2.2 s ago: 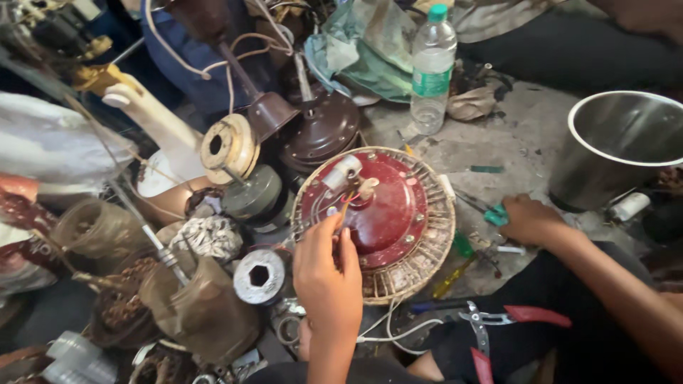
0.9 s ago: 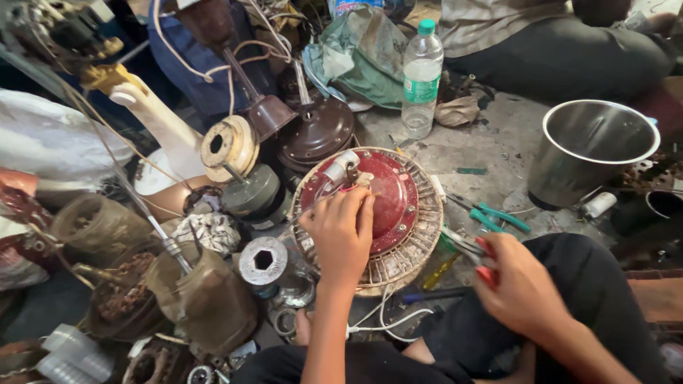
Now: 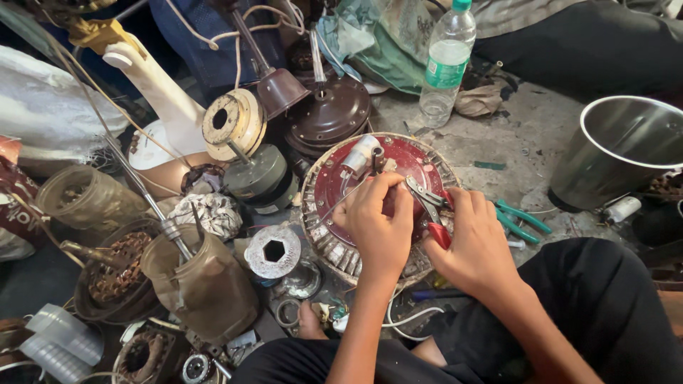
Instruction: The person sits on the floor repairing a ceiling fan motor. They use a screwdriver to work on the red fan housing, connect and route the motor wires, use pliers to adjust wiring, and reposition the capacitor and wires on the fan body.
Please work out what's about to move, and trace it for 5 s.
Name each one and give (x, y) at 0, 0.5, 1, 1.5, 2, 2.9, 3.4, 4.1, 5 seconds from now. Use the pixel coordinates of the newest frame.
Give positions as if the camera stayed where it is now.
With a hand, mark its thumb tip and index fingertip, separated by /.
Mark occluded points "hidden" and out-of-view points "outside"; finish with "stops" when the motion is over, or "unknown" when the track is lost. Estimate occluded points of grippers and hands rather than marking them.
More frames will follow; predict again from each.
red-handled pliers: (434, 211) (429, 213) (433, 214) (423, 218) (467, 219) (496, 320) stops
left hand: (404, 190)/(403, 182) (402, 190)/(400, 182) (402, 189)/(400, 183) (397, 186)/(398, 183) (404, 191)/(399, 178) (384, 227)/(379, 219) (385, 220)/(377, 212) (384, 210)/(377, 207) (390, 203)/(387, 192)
right hand: (431, 237)/(452, 188) (432, 232)/(447, 197) (434, 235)/(446, 204) (418, 247)/(425, 217) (446, 239)/(449, 218) (411, 194)/(409, 181) (411, 187)/(415, 182) (407, 195)/(410, 189) (405, 197)/(411, 182)

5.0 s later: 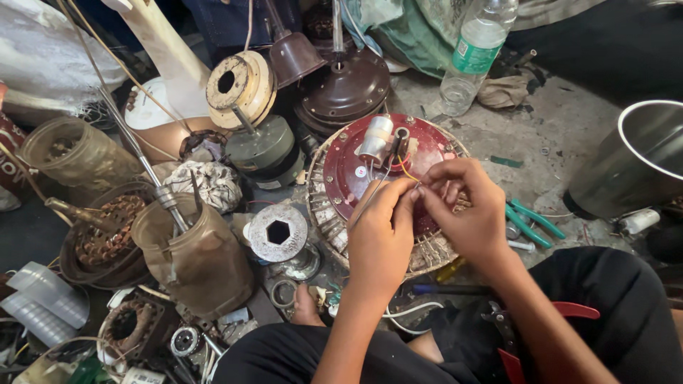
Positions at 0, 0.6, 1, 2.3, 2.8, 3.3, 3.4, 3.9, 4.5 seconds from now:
left hand: (412, 193)/(411, 181) (414, 191)/(414, 178) (419, 192)/(419, 180) (414, 196)/(416, 178) (416, 195)/(418, 178) (415, 193)/(417, 178) (413, 192)/(414, 178) (413, 194)/(415, 178) (406, 188)/(412, 160)
right hand: (426, 188)/(436, 172) (431, 183)/(433, 175) (440, 185)/(432, 182) (437, 188)/(439, 172) (446, 171)/(444, 196) (437, 171)/(437, 183) (440, 167)/(437, 194) (436, 188)/(433, 170) (424, 191)/(424, 177)

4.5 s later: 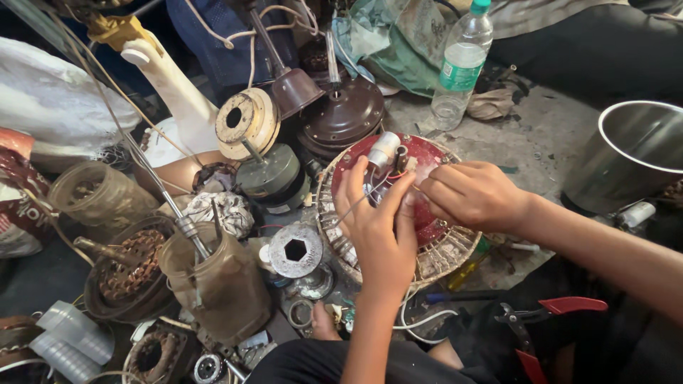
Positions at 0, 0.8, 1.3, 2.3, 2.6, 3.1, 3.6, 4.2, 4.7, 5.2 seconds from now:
left hand: (410, 199)/(413, 173) (400, 198)/(395, 185) (407, 201)/(404, 185) (402, 201)/(404, 184) (410, 205)/(402, 192) (410, 201)/(402, 199) (410, 190)/(402, 197) (411, 190)/(403, 198) stops
right hand: (427, 200)/(426, 187) (424, 186)/(423, 180) (431, 192)/(427, 185) (425, 174)/(417, 163) (421, 166)/(415, 159) (421, 167)/(416, 157) (426, 165)/(416, 155) (417, 183)/(416, 155) (416, 179)/(415, 154) (415, 177)/(414, 155)

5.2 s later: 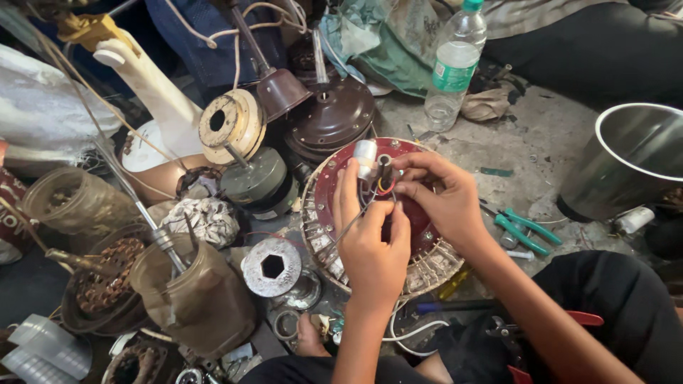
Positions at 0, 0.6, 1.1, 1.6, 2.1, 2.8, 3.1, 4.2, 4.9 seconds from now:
yellow screwdriver: (454, 284) (454, 284) (454, 284) (454, 284) (454, 284) (454, 284) (470, 285) (513, 176) (472, 185)
white cylindrical capacitor: (364, 158) (367, 156) (368, 157) (367, 156) (368, 157) (376, 157) (374, 152) stops
red and yellow motor wires: (384, 189) (385, 188) (387, 186) (387, 186) (387, 188) (394, 185) stops
left hand: (399, 205)/(391, 211) (401, 202)/(393, 203) (403, 203)/(397, 193) (401, 202)/(395, 195) (401, 201)/(396, 193) (405, 202)/(402, 195) (408, 197)/(403, 190) (403, 197)/(399, 189) (402, 196)/(399, 185)
right hand: (401, 187)/(399, 164) (403, 186)/(399, 164) (405, 190)/(405, 161) (409, 200)/(406, 191) (411, 203)/(403, 188) (502, 264)/(492, 255) (476, 279)/(459, 269) (502, 189)/(525, 142) (470, 186)/(498, 177)

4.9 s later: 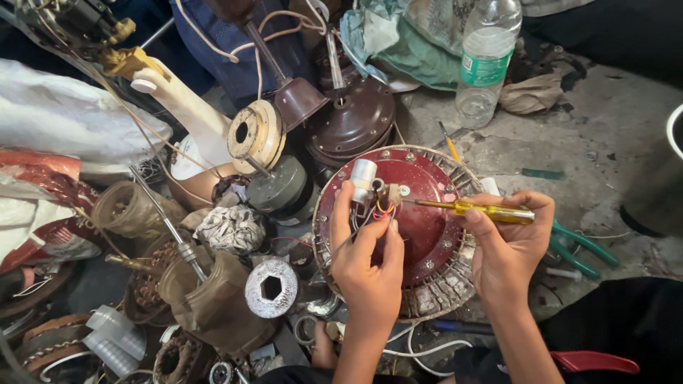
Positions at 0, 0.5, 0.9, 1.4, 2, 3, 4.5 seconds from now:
yellow screwdriver: (478, 210) (477, 211) (480, 211) (477, 213) (477, 193) (489, 197) hidden
right hand: (475, 211)/(511, 200) (480, 210)/(501, 199) (490, 204)/(489, 181) (477, 209)/(477, 185) (474, 205)/(474, 170) (485, 198)/(498, 155) (409, 227)/(402, 213)

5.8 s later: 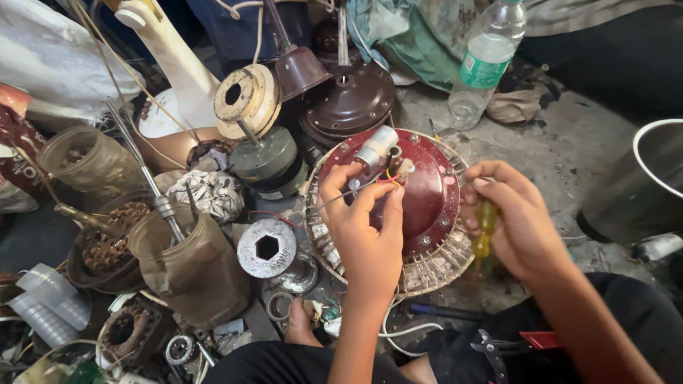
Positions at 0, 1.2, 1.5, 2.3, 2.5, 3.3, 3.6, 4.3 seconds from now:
yellow screwdriver: (486, 227) (449, 261) (449, 261) (448, 230) (482, 192) (476, 205) stops
red and yellow motor wires: (390, 178) (381, 177) (379, 175) (383, 177) (388, 177) (394, 175) (397, 172) (402, 169)
left hand: (401, 196)/(393, 190) (389, 188)/(375, 182) (385, 186)/(371, 183) (394, 190)/(386, 183) (398, 191)/(392, 183) (409, 184)/(404, 181) (410, 182)/(406, 177) (415, 180)/(412, 172)
right hand: (478, 176)/(465, 177) (436, 201)/(419, 174) (433, 200)/(418, 174) (470, 194)/(460, 200) (512, 190)/(510, 179) (479, 210)/(491, 197) stops

